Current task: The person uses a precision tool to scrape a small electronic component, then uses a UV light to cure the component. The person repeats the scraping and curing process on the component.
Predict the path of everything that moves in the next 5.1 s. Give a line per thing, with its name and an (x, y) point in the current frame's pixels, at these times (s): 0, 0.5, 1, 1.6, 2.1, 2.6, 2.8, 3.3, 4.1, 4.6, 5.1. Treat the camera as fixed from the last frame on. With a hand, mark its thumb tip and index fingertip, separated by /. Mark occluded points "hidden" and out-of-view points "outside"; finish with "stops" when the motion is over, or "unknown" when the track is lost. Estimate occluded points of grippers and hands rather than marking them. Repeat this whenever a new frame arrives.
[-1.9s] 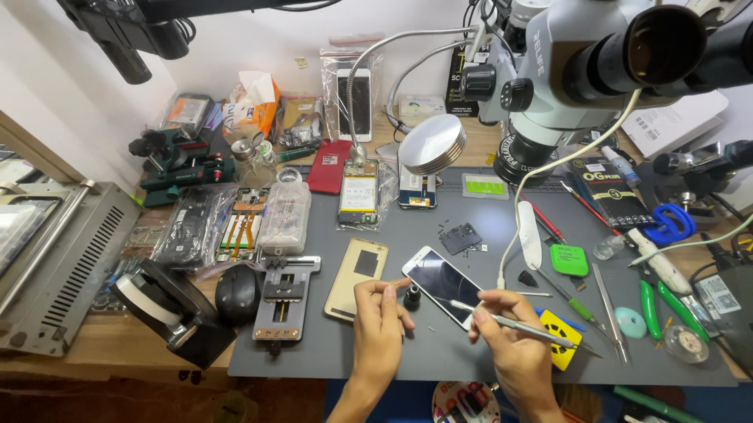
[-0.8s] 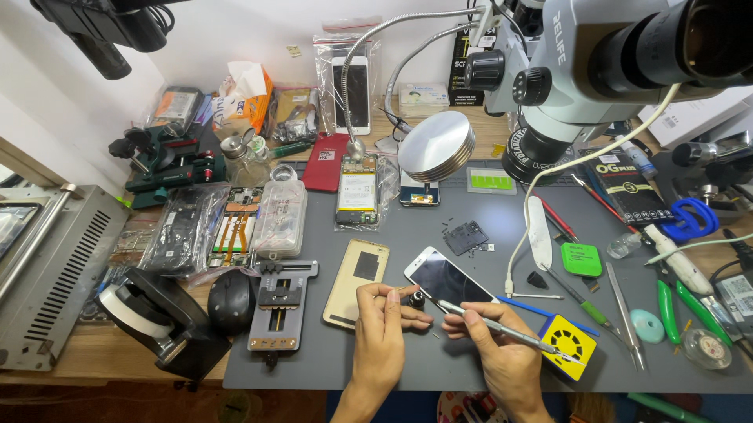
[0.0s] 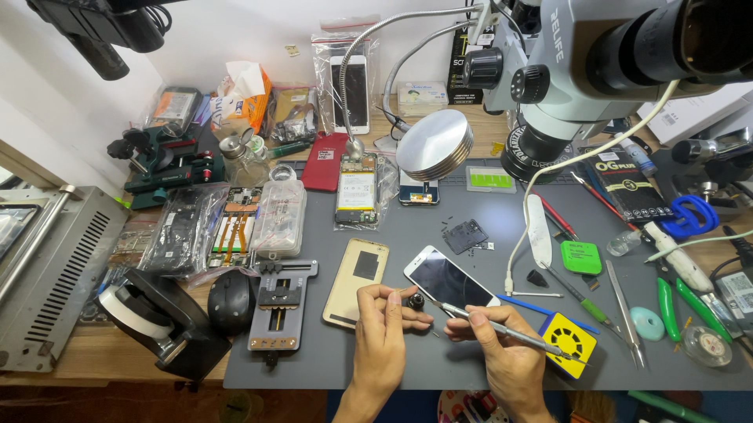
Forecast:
silver precision knife tool: (504, 329) (498, 325) (488, 320) (475, 349) (472, 354) (467, 353) (464, 353) (473, 352) (480, 347) (481, 351) (486, 362)
tiny thin gold component: (411, 290) (408, 291) (404, 290) (402, 290) (404, 289) (403, 289) (404, 289) (404, 287) (438, 323) (438, 326) (421, 312)
left hand: (393, 297)/(397, 297) (391, 296)/(396, 298) (389, 295)/(395, 296) (390, 295)/(394, 298) (389, 294)/(393, 298) (391, 296)/(395, 299) (391, 295)/(395, 298) (388, 294)/(394, 298) (429, 327)/(431, 322) (427, 325)/(434, 320) (412, 315)/(415, 318)
right hand: (474, 313)/(467, 314) (462, 315)/(460, 308) (454, 317)/(458, 307) (442, 333)/(453, 324) (442, 335)/(450, 330) (437, 335)/(446, 328) (434, 338)/(444, 328) (440, 338)/(451, 327) (448, 332)/(450, 318) (451, 331)/(451, 325) (461, 340)/(455, 321)

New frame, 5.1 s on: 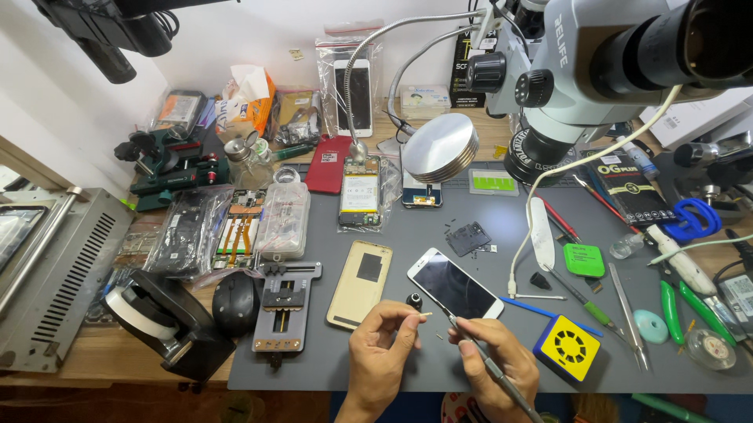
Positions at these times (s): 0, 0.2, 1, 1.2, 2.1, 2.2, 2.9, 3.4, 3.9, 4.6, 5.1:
right hand: (465, 343)/(459, 324) (461, 344)/(456, 332) (452, 345)/(449, 332) (450, 345)/(448, 332) (448, 347)/(445, 333) (448, 347)/(445, 335) (448, 347)/(445, 334) (449, 348)/(447, 337) (450, 347)/(447, 334) (466, 337)/(458, 322) (462, 340)/(460, 324)

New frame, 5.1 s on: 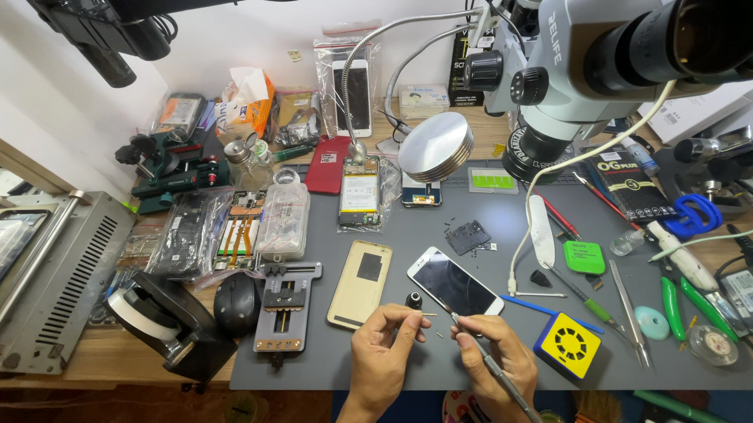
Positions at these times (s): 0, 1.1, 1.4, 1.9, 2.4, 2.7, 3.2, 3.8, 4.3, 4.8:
silver precision knife tool: (492, 365) (488, 369) (488, 369) (487, 370) (488, 370) (488, 370) (489, 370) (518, 352) outside outside
right hand: (462, 338)/(460, 322) (457, 342)/(452, 331) (456, 343)/(451, 332) (458, 342)/(453, 331) (458, 342)/(454, 331) (457, 343)/(454, 332) (461, 343)/(456, 332) (488, 325)/(496, 305) outside outside

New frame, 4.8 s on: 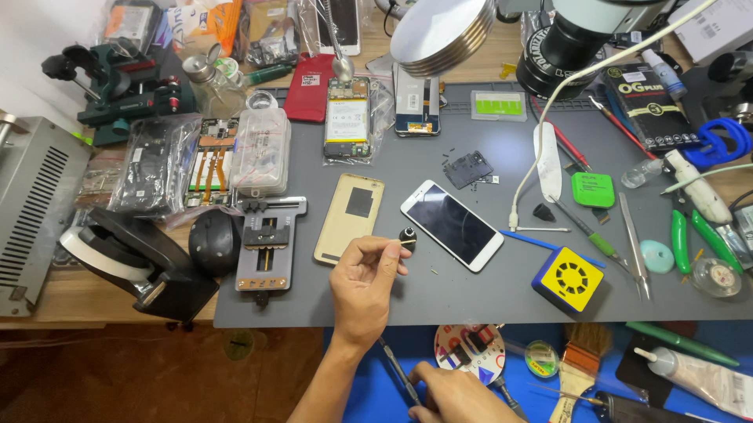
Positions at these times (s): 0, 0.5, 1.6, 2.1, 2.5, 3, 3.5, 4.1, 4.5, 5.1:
tiny thin gold component: (407, 242) (414, 243) (522, 300) (517, 301) (518, 300) (515, 300) stops
blue and yellow UV lamp: (568, 281) (568, 281) (551, 286) (547, 291) (544, 290) stops
left hand: (394, 248)/(400, 248) (401, 250)/(405, 249) (522, 290)/(524, 297) (518, 291)/(522, 297) (523, 291)/(523, 299) (516, 287)/(516, 297) stops
right hand: (414, 413)/(416, 388) (526, 314)/(532, 300) (555, 295)/(536, 263) (548, 294)/(530, 265) (552, 285)/(528, 266) (547, 280)/(520, 258) (551, 284)/(520, 261) (548, 276)/(516, 255) (547, 280)/(517, 257) (548, 282)/(517, 258)

